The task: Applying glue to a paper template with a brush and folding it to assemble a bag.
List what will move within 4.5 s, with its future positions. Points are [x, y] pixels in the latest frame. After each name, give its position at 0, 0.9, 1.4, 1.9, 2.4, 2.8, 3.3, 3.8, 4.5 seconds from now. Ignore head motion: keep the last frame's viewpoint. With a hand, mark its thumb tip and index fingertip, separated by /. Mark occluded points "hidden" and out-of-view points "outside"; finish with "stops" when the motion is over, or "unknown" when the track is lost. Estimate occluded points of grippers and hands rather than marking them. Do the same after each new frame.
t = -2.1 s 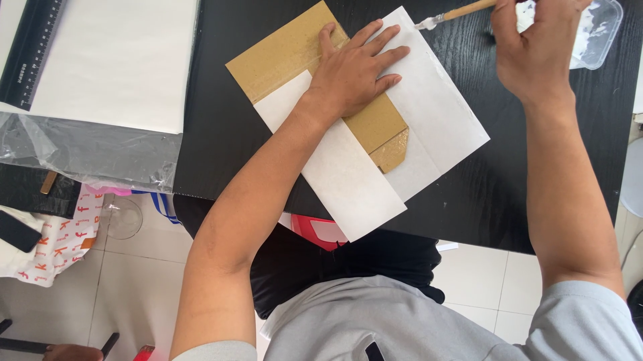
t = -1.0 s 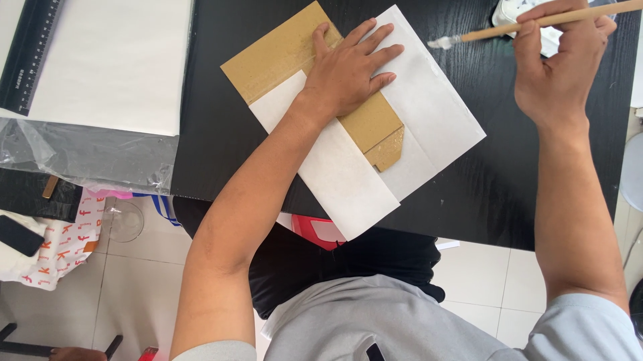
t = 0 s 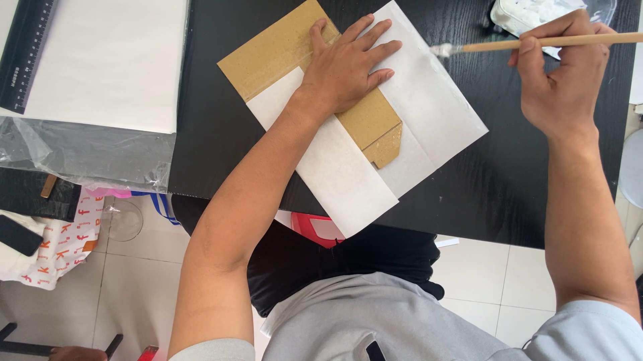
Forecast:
wooden-handled glue brush: [543, 42] [535, 18] [538, 45] [542, 47] [547, 61] [543, 67] [548, 59] [542, 53] [544, 58]
right hand: [526, 35]/[526, 44] [501, 12]/[499, 21] [513, 42]/[518, 47] [504, 45]/[507, 50] [523, 50]/[526, 55] [507, 60]/[511, 61] [522, 56]/[520, 58] [510, 50]/[507, 55] [516, 56]/[514, 61]

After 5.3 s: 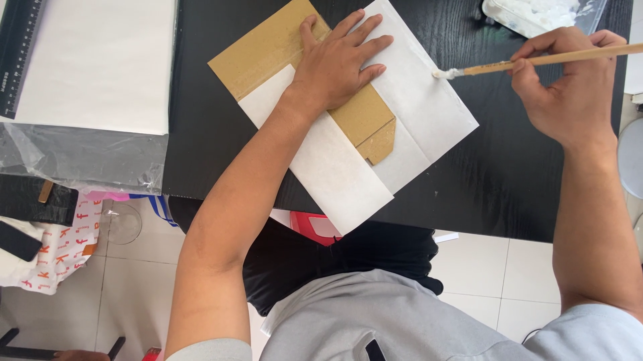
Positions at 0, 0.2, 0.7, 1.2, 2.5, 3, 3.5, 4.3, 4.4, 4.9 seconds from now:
wooden-handled glue brush: [545, 60] [548, 60] [552, 81] [557, 89] [566, 117] [571, 123] [567, 136] [572, 126] stops
right hand: [520, 60]/[519, 64] [527, 61]/[527, 63] [541, 77]/[539, 80] [547, 83]/[549, 84] [565, 111]/[564, 113] [583, 109]/[587, 115] [574, 117]/[579, 128] [589, 110]/[590, 120] [589, 105]/[590, 116] [590, 105]/[588, 120]

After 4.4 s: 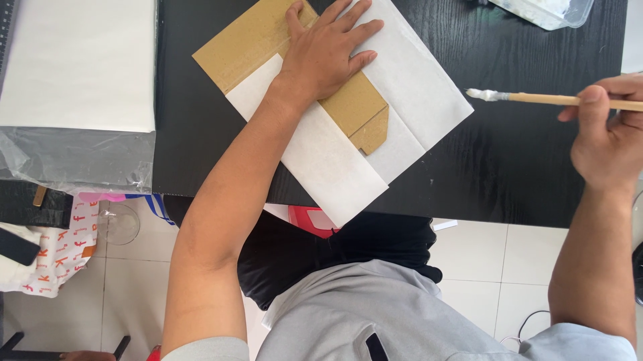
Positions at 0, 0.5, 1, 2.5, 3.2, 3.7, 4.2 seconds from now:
wooden-handled glue brush: [565, 100] [567, 104] [566, 116] [549, 62] [563, 107] [584, 72] [605, 37]
left hand: [373, 49]/[379, 25] [373, 49]/[379, 25] [373, 49]/[379, 25] [372, 49]/[378, 25] [373, 49]/[379, 23] [373, 49]/[378, 26] [354, 8]/[331, 16]
right hand: [585, 85]/[586, 96] [586, 84]/[585, 100] [566, 96]/[576, 106] [538, 47]/[545, 52] [559, 87]/[569, 103] unknown

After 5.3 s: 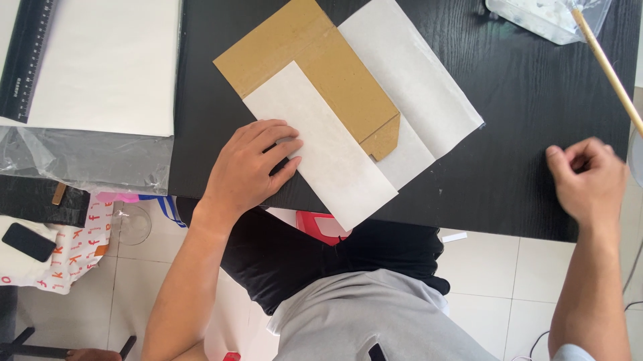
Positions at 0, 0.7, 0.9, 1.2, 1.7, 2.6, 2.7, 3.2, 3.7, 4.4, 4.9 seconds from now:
white paper folded around a brown cardboard template: [349, 111] [348, 139] [347, 145] [347, 145] [346, 149] [352, 127] [355, 122] [358, 103] [364, 93] [352, 84] [354, 84]
left hand: [299, 154]/[297, 146] [294, 173]/[291, 175] [292, 177]/[289, 178] [291, 179]/[289, 179] [291, 181]/[290, 181] [311, 179]/[310, 158] [314, 176]/[313, 155] [332, 160]/[329, 139] [340, 154]/[334, 131] [351, 145]/[348, 115] [355, 145]/[350, 111]
right hand: [552, 148]/[565, 165] [444, 265]/[448, 260] [462, 270]/[466, 262] [474, 265]/[479, 264] [489, 263]/[489, 257] [464, 44]/[445, 60] [459, 38]/[443, 55] [445, 6]/[440, 17] outside/[448, 3] [393, 66]/[400, 67] [374, 84]/[388, 95]

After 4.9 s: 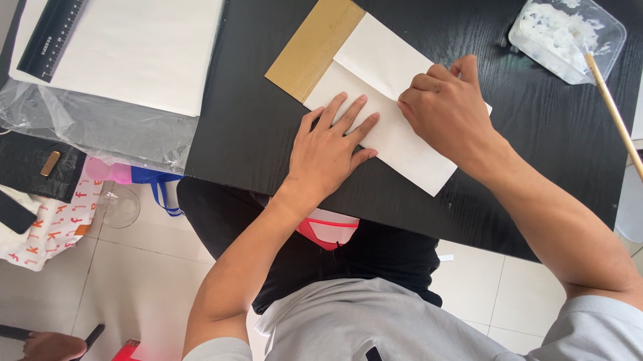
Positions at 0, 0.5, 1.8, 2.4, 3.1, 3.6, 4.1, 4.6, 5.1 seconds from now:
white paper folded around a brown cardboard template: [377, 93] [377, 94] [376, 93] [362, 86] [354, 88] [346, 80] [333, 72] [349, 117] [344, 100]
left hand: [376, 149]/[376, 116] [376, 149]/[375, 117] [373, 149]/[376, 116] [360, 144]/[362, 109] [337, 93]/[330, 57] [337, 104]/[332, 65] [325, 100]/[317, 60] [332, 133]/[345, 107] [330, 99]/[320, 60]
right hand: [401, 94]/[413, 107] [411, 92]/[421, 121] [355, 95]/[343, 47] [392, 93]/[374, 64] [367, 188]/[348, 134] [377, 177]/[362, 124] [420, 176]/[425, 123] [395, 130]/[377, 97] [373, 118]/[355, 85]

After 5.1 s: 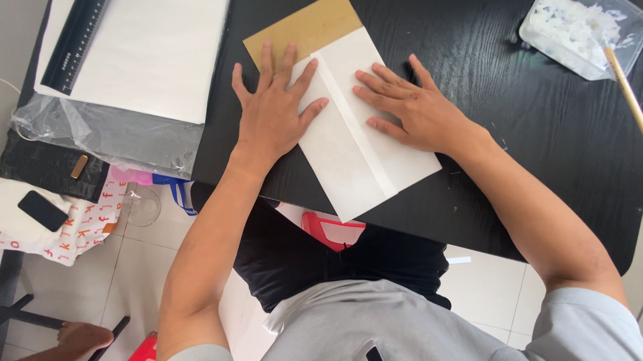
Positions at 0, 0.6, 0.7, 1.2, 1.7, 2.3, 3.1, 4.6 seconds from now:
white paper folded around a brown cardboard template: [343, 103] [342, 101] [342, 101] [342, 101] [342, 101] [342, 101] [327, 86] [328, 87]
left hand: [328, 102]/[318, 64] [338, 142]/[343, 103] [346, 155]/[355, 124] [337, 123]/[337, 100] [321, 80]/[307, 58] [324, 82]/[313, 59] [327, 99]/[331, 73] [327, 101]/[329, 73]
right hand: [372, 121]/[354, 87] [373, 116]/[353, 84] [372, 117]/[353, 85] [373, 118]/[353, 85] [373, 117]/[352, 84] [372, 117]/[353, 84] [386, 120]/[376, 101] [397, 170]/[414, 166]

